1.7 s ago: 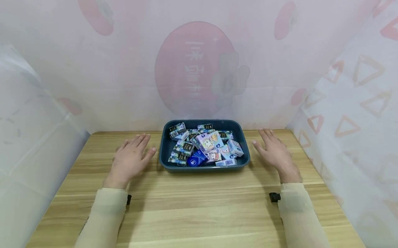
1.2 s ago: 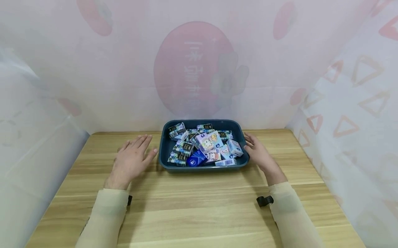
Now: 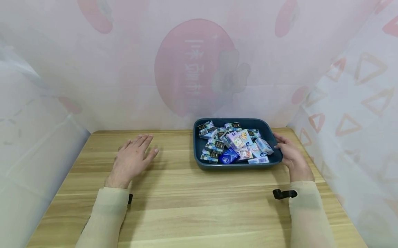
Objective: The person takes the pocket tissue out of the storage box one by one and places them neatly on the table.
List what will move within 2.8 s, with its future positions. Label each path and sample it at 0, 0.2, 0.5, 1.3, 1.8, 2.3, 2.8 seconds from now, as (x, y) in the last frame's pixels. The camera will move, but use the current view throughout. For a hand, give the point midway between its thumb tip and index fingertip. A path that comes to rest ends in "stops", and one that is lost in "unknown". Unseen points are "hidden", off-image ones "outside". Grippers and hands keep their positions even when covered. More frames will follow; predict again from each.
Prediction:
left hand: (151, 143) (149, 144) (154, 147) (163, 151) (185, 148) (210, 146) (217, 146)

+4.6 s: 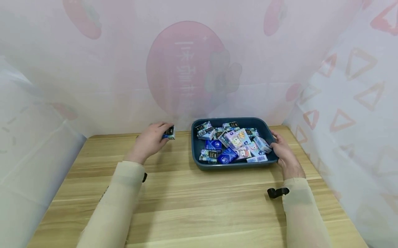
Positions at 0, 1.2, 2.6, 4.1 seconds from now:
black and blue floral tissue pack: (167, 132) (128, 136) (121, 138) (119, 137)
left hand: (166, 132) (127, 136) (120, 137) (167, 130)

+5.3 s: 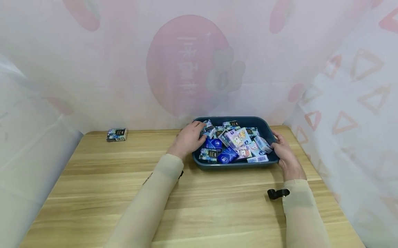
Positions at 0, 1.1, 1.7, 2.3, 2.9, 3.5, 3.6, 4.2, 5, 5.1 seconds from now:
black and blue floral tissue pack: (205, 125) (206, 127) (208, 129) (207, 127) (200, 121) (188, 122) (187, 122) (170, 126) (148, 131) (146, 131)
left hand: (201, 130) (204, 129) (204, 130) (201, 126) (191, 121) (181, 121) (179, 121) (162, 124) (141, 129) (139, 130)

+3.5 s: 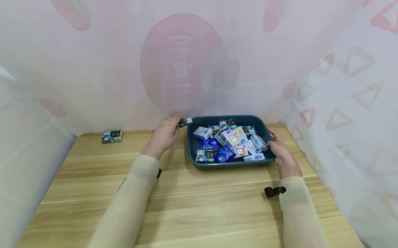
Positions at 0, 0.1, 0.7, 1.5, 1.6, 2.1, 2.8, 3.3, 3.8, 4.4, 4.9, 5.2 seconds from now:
black and blue floral tissue pack: (184, 122) (183, 123) (165, 126) (144, 132) (141, 132) (134, 134) (131, 134) stops
left hand: (177, 121) (175, 121) (158, 125) (137, 130) (135, 131) (130, 132) (125, 133) (127, 133) (147, 131) (170, 132) (186, 134) (196, 134)

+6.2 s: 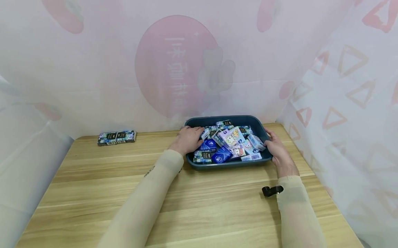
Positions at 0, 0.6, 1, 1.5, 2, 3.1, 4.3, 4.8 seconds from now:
pastel blue cartoon tissue pack: (204, 134) (204, 132) (205, 131) (205, 132) (205, 129) (188, 126) (157, 131) (151, 136)
left hand: (199, 134) (198, 133) (200, 128) (200, 131) (201, 129) (184, 127) (157, 130) (152, 135)

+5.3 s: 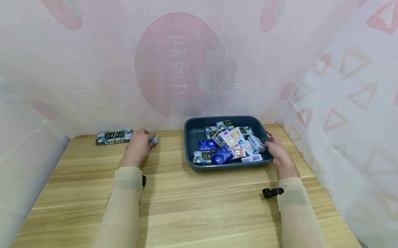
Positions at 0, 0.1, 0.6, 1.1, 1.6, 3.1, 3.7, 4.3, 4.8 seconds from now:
left hand: (149, 138) (149, 138) (151, 144) (150, 142) (153, 145) (195, 141) (203, 157) stops

